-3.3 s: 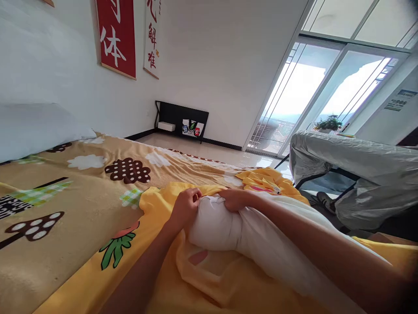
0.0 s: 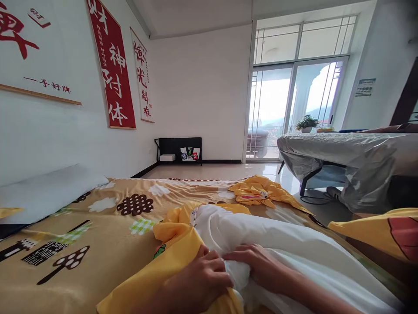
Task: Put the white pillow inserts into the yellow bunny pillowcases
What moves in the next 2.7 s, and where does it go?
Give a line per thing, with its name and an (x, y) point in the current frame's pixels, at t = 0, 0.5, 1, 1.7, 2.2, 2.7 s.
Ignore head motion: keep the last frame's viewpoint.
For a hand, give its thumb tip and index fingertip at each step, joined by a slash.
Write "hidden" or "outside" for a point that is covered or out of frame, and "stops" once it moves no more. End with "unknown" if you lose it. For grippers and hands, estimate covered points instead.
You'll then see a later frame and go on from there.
white pillow insert: (287, 257) (280, 258) (278, 261) (276, 264) (277, 266) (289, 259)
yellow bunny pillowcase: (173, 266) (180, 272) (184, 286) (178, 288) (188, 295) (201, 285)
left hand: (228, 286)/(231, 292) (210, 294)/(218, 280) outside/(182, 312) outside (130, 285)/outside (154, 262)/(156, 257)
right hand: (244, 269)/(222, 262) (231, 300)/(226, 298) unknown

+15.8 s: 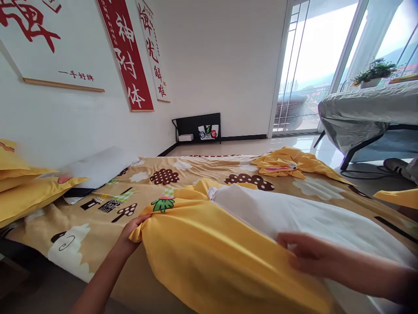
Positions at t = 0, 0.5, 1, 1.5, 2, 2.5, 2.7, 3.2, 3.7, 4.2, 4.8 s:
white pillow insert: hidden (312, 234) (306, 224) (311, 245) (313, 212) (334, 236) (348, 238) (313, 231) (321, 236) (333, 242) (333, 242)
yellow bunny pillowcase: hidden (211, 263) (234, 265) (210, 253) (202, 220) (193, 233) (190, 233) (187, 229) (192, 204) (201, 210) (220, 215)

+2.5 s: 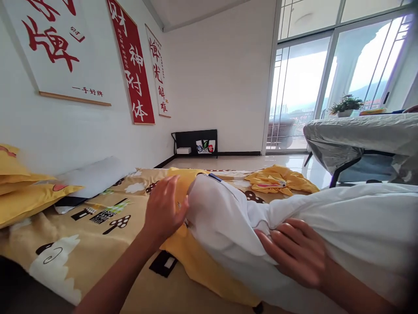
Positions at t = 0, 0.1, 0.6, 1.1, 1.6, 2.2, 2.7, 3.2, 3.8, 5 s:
white pillow insert: (297, 240) (305, 240) (286, 238) (290, 241) (296, 244) (296, 244) (296, 244) (296, 244) (296, 244) (324, 243)
yellow bunny pillowcase: (186, 240) (183, 242) (181, 237) (187, 214) (195, 220) (212, 224) (204, 225) (213, 212) (205, 218) (225, 238)
left hand: (185, 196)/(179, 178) (195, 183)/(191, 171) (197, 182)/(199, 184) (238, 200)/(244, 199) (272, 234)/(275, 235) (164, 198)/(161, 195) (160, 172)/(157, 174) (190, 185)/(197, 180) (186, 187)/(186, 193) (221, 216)/(213, 223)
right hand: (269, 241)/(252, 241) (270, 241)/(256, 237) (220, 204)/(216, 199) unknown

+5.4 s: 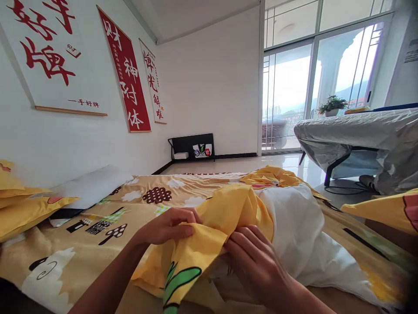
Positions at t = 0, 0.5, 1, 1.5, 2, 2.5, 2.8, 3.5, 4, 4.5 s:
white pillow insert: (294, 240) (297, 236) (289, 237) (288, 235) (288, 234) (286, 234) (290, 240) (285, 238) (278, 240) (278, 240)
yellow bunny pillowcase: (212, 235) (215, 239) (213, 228) (211, 229) (210, 229) (217, 226) (218, 227) (203, 227) (205, 229) (203, 225)
left hand: (199, 229)/(190, 236) (203, 213)/(196, 222) (209, 208)/(197, 219) (197, 206)/(197, 206) (195, 205)/(190, 209) (195, 239)/(202, 218) (201, 227)/(202, 235) (179, 200)/(178, 209) (188, 217)/(183, 209) (175, 204)/(171, 216)
right hand: (228, 251)/(224, 253) (259, 245)/(254, 250) (206, 241)/(206, 250) (219, 246)/(225, 255) (221, 257)/(226, 264) (217, 252)/(221, 258) (216, 247)/(218, 252) (215, 242)/(216, 245) (215, 195)/(214, 201) (232, 188)/(227, 191)

